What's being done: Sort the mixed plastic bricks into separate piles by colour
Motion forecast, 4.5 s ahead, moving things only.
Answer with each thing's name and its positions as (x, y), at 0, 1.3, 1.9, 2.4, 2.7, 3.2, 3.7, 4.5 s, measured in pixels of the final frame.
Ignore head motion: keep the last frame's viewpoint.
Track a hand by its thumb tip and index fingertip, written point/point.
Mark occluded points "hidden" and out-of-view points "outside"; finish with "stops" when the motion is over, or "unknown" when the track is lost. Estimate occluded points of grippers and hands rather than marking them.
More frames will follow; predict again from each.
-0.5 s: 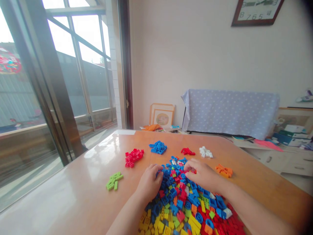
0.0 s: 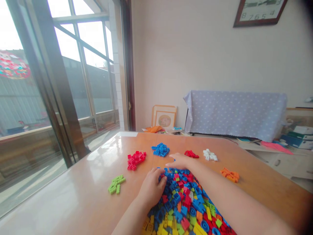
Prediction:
left hand: (165, 177)/(167, 174) (177, 188)/(176, 183) (192, 203)/(189, 181) (189, 202)/(188, 183) (181, 188)/(182, 181) (179, 183)/(180, 178) (202, 214)/(208, 196) (196, 206)/(199, 191)

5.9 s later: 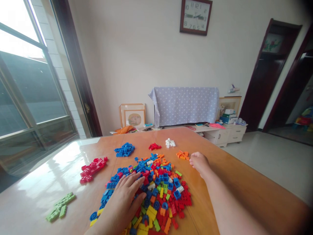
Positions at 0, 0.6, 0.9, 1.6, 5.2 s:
left hand: (144, 193)/(147, 179) (140, 193)/(144, 178) (139, 190)/(143, 177) (133, 177)/(134, 169) unknown
right hand: (191, 157)/(190, 157) (175, 168)/(172, 167) (173, 171)/(168, 167) (171, 171)/(169, 171) (165, 178)/(166, 179)

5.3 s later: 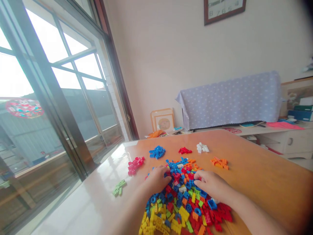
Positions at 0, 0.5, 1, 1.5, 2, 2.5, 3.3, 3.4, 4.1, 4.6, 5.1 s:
small red brick: hidden hidden hidden hidden hidden hidden (179, 157) (178, 153) (178, 148) stops
left hand: (170, 178)/(171, 175) (180, 183)/(185, 181) (211, 234)/(205, 192) (193, 186)/(194, 181) (192, 195)/(194, 196) (194, 223)/(195, 205) (179, 156)/(178, 159) (178, 154)/(177, 156) (179, 147)/(176, 146) (176, 150)/(175, 150) (171, 159)/(173, 160)
right hand: (196, 181)/(196, 183) (201, 178)/(198, 179) (201, 175)/(200, 178) (202, 173)/(201, 177) (203, 170)/(202, 174) (202, 172)/(202, 177) (201, 172)/(202, 177) (201, 172)/(201, 177) (201, 171)/(200, 175) (202, 172)/(201, 175) (203, 173)/(202, 178)

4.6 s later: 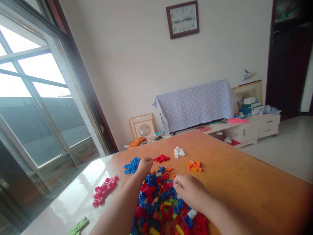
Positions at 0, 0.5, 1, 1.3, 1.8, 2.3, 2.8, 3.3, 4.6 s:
left hand: (154, 161)/(153, 162) (147, 175)/(149, 175) (160, 191)/(164, 189) (154, 204)/(158, 200) (136, 197)/(141, 194) (139, 206)/(143, 202) (134, 205)/(140, 195) (133, 222)/(139, 212) (105, 205)/(108, 206)
right hand: (177, 185)/(177, 190) (178, 186)/(178, 192) (177, 188)/(177, 192) (177, 188)/(177, 193) (177, 189)/(178, 194) (176, 193)/(175, 196) (175, 194)/(175, 199) stops

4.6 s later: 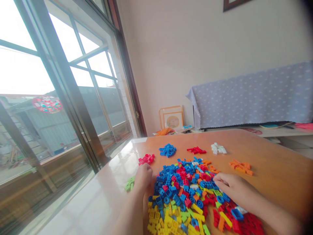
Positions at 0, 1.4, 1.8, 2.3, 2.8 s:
left hand: (149, 171)/(151, 172) (167, 175)/(168, 173) (177, 179)/(179, 179) (180, 181)/(181, 177) (176, 170)/(177, 171)

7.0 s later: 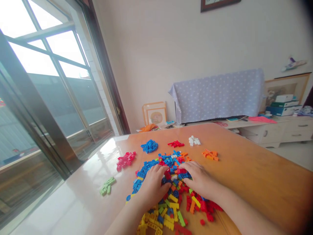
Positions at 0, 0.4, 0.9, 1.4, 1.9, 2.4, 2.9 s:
left hand: (169, 185)/(171, 171) (165, 183)/(170, 175) (169, 179)/(173, 174) (173, 180)/(173, 184) (169, 176)/(171, 178) (172, 171)/(174, 175) (170, 176)/(173, 178)
right hand: (187, 179)/(180, 171) (186, 178)/(178, 173) (183, 177)/(176, 175) (182, 180)/(178, 182) (187, 173)/(185, 176) (186, 173)/(182, 174) (187, 170)/(185, 171)

